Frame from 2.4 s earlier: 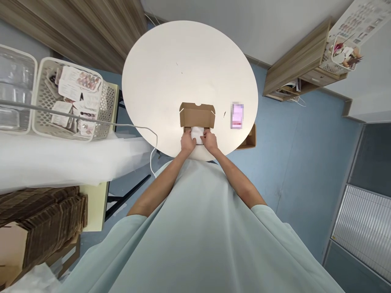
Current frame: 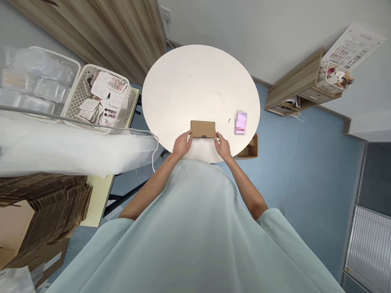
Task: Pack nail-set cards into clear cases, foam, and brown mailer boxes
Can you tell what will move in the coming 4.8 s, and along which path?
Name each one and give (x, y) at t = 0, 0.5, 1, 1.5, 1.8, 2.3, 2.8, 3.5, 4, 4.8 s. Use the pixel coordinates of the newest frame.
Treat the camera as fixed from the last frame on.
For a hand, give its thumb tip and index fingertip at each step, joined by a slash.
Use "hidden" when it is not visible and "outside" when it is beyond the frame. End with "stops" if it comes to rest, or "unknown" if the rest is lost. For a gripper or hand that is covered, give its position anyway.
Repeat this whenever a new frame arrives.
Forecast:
brown cardboard mailer box: (203, 129) (202, 134) (202, 135) (203, 133) (201, 133) (205, 135) (206, 135) (205, 133) (204, 137) (219, 167)
left hand: (191, 138)/(193, 130) (191, 146)/(195, 140) (189, 146)/(192, 139) (190, 143)/(193, 138) (189, 143)/(191, 136) (192, 138)/(190, 135) (193, 135)/(193, 131) (193, 133)/(193, 130) (193, 138)/(193, 134) (210, 172)/(208, 169)
right hand: (215, 138)/(213, 133) (214, 146)/(210, 143) (214, 146)/(211, 142) (213, 144)/(212, 139) (212, 142)/(212, 137) (218, 139)/(218, 139) (219, 135)/(218, 132) (218, 131)/(216, 130) (217, 135)/(216, 134) (228, 174)/(230, 172)

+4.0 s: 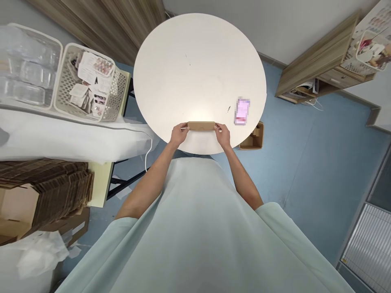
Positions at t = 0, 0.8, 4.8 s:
brown cardboard mailer box: (201, 126) (215, 158) (275, 134)
left hand: (188, 127)/(189, 123) (206, 164)/(204, 160) unknown
right hand: (215, 125)/(214, 123) (225, 166)/(227, 165) (276, 146)/(273, 143)

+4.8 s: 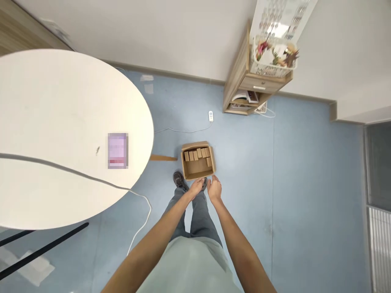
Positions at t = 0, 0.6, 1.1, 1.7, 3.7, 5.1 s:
right hand: (210, 179)/(210, 175) (188, 206)/(191, 193) outside/(64, 266) outside outside unknown

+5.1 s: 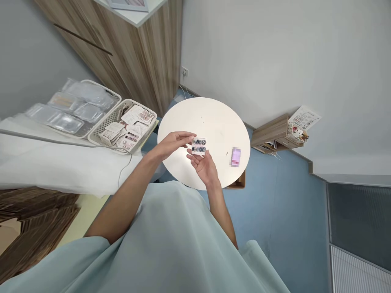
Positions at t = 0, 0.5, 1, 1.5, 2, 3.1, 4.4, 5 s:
nail-set card with dark nails: (199, 146) (190, 142) (188, 145) (188, 141) (186, 142) (191, 147) stops
left hand: (197, 137)/(197, 138) (193, 137)/(188, 140) (188, 142)/(198, 135) (194, 141)/(193, 131) (190, 135)/(187, 134) (188, 145)/(186, 143) (187, 146)/(183, 142) (196, 155)/(187, 141)
right hand: (203, 147)/(194, 149) (199, 147)/(198, 151) (195, 147)/(194, 153) (190, 150)/(195, 149) (197, 148)/(197, 153) (202, 146)/(204, 146) (201, 140)/(202, 146) (198, 141)/(198, 148)

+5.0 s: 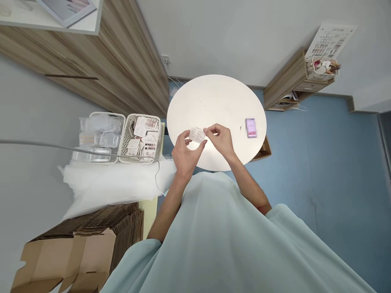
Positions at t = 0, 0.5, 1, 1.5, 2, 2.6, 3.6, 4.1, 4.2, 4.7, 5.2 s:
nail-set card with dark nails: (197, 135) (204, 134) (214, 137) (202, 141) (192, 146) hidden (192, 149) stops
clear hinged plastic case: hidden hidden hidden hidden hidden hidden (90, 141) (90, 137) (98, 137) (172, 143) (214, 145)
left hand: (207, 141)/(192, 131) (198, 129)/(209, 137) (212, 132)/(221, 139) (198, 138)/(205, 141) (186, 147)/(187, 146) (161, 147)/(161, 142) (82, 122)/(81, 128) (99, 130)/(76, 129) (110, 133)/(85, 129) (176, 147)/(166, 132) (216, 148)/(210, 136)
right hand: (202, 127)/(206, 134) (207, 147)/(206, 126) (221, 143)/(216, 126) (205, 146)/(200, 131) (195, 150)/(191, 136) (177, 149)/(176, 128) (124, 150)/(117, 124) (122, 151)/(123, 124) (121, 150)/(123, 123) (170, 146)/(173, 131) (214, 155)/(212, 137)

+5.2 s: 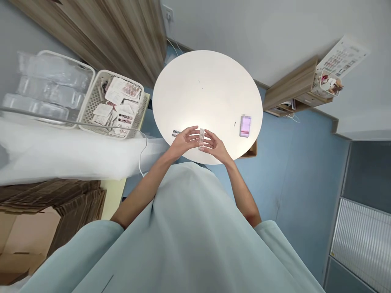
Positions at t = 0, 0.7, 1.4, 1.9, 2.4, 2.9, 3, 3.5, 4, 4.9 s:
nail-set card with dark nails: (176, 133) (176, 133) (176, 133) (176, 133) (176, 133) (176, 133) (176, 134) (178, 134) (181, 135) (207, 133)
clear hinged plastic case: (202, 138) (204, 147) (195, 149) (194, 147) (195, 144) (186, 136) (178, 137) (148, 144) (146, 147) (201, 143)
left hand: (204, 142)/(200, 127) (209, 153)/(207, 137) (198, 158)/(195, 133) (193, 154)/(190, 130) (192, 143)/(187, 129) (182, 138)/(183, 133) (175, 137)/(175, 133) (143, 145)/(145, 140) (140, 148)/(144, 143) (198, 143)/(199, 137)
right hand: (199, 149)/(202, 128) (203, 157)/(203, 137) (193, 159)/(194, 139) (198, 152)/(197, 137) (198, 140)/(198, 141) (192, 130)/(193, 133) (190, 128)/(190, 131) (179, 137)/(182, 130) (183, 138)/(185, 133) (209, 131)/(212, 128)

